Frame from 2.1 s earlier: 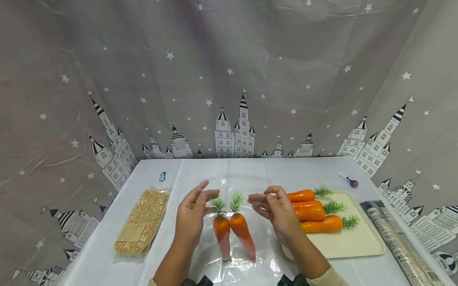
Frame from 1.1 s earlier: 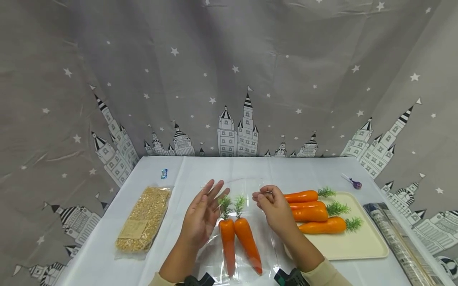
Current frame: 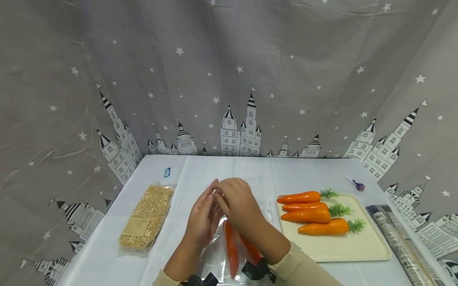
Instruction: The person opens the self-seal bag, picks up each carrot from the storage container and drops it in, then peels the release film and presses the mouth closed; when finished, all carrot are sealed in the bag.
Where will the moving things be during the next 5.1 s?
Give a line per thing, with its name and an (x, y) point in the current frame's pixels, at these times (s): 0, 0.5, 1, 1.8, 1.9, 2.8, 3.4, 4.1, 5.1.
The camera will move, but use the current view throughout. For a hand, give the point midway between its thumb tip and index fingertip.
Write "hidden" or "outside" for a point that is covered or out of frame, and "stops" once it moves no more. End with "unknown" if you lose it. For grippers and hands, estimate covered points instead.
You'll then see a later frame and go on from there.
clear self-seal bag with two carrots: (235, 240) (235, 241) (236, 241) (238, 242) (237, 242) (239, 243) (240, 243) (243, 244) (245, 245)
left hand: (206, 187) (210, 189) (211, 189) (212, 190) (212, 190) (215, 194) (216, 192) stops
right hand: (207, 191) (203, 189) (206, 189) (209, 190) (208, 190) (213, 190) (213, 189) (220, 190) (224, 185)

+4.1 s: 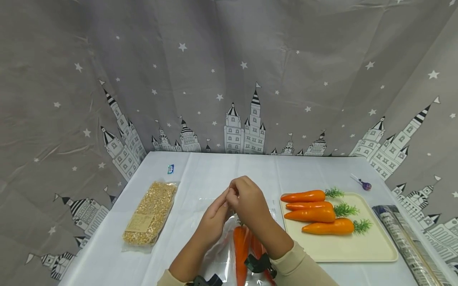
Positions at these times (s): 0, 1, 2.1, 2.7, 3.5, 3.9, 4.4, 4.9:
thin release film strip: hidden hidden (244, 188) (249, 186) (258, 186) (263, 185) (269, 185) (278, 184)
left hand: (223, 193) (222, 191) (217, 191) (211, 190) (207, 191) (206, 191) (205, 191) (203, 191)
right hand: (223, 189) (227, 184) (242, 174) (257, 172) (272, 173) (279, 173) (287, 174) (296, 175)

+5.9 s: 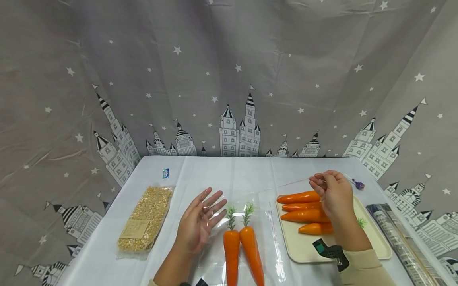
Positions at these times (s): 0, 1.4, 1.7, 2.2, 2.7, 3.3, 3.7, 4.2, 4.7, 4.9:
thin release film strip: (292, 183) (300, 174) (302, 177) (306, 179) (303, 183) stops
right hand: (315, 170) (318, 162) (321, 166) (318, 173) (292, 174) (248, 187) (242, 196) (247, 196) stops

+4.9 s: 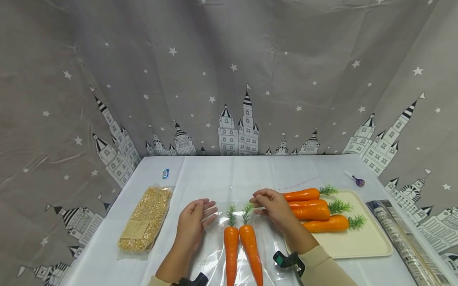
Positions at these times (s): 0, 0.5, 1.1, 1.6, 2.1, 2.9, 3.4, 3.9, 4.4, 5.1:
left hand: (198, 200) (197, 200) (198, 200) (198, 204) (198, 202) (193, 196) (201, 199) (206, 200) stops
right hand: (246, 195) (248, 194) (250, 192) (253, 195) (253, 195) (252, 193) (250, 193) (241, 193) (213, 203) (219, 210)

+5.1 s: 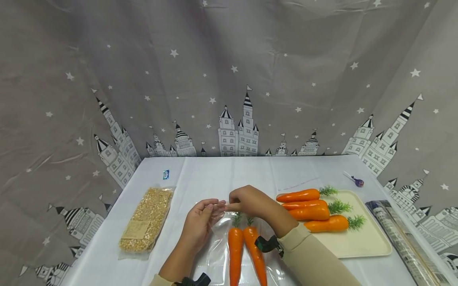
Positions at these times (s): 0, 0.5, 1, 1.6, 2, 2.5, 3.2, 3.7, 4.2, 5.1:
clear self-seal bag with two carrots: (244, 241) (242, 242) (241, 241) (246, 239) (243, 238) (242, 234) (239, 219) (234, 211) (223, 195) (210, 168)
left hand: (207, 202) (207, 201) (205, 199) (226, 219) (224, 219) (221, 213) (220, 213) (215, 204) (206, 187) (189, 162)
right hand: (220, 210) (236, 209) (247, 204) (248, 202) (246, 193) (238, 225) (242, 211) (235, 204) (225, 185) (210, 165)

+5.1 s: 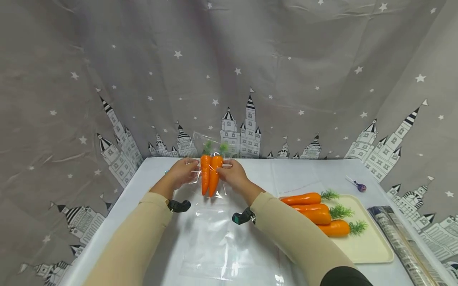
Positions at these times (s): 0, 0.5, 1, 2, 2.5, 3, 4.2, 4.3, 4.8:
clear self-seal bag with two carrots: (211, 169) (208, 176) (212, 178) stops
left hand: (191, 163) (188, 170) (190, 174) (202, 163) (238, 223) (244, 244) stops
right hand: (212, 166) (211, 171) (215, 172) (237, 184) (255, 206) (258, 225) (250, 239) stops

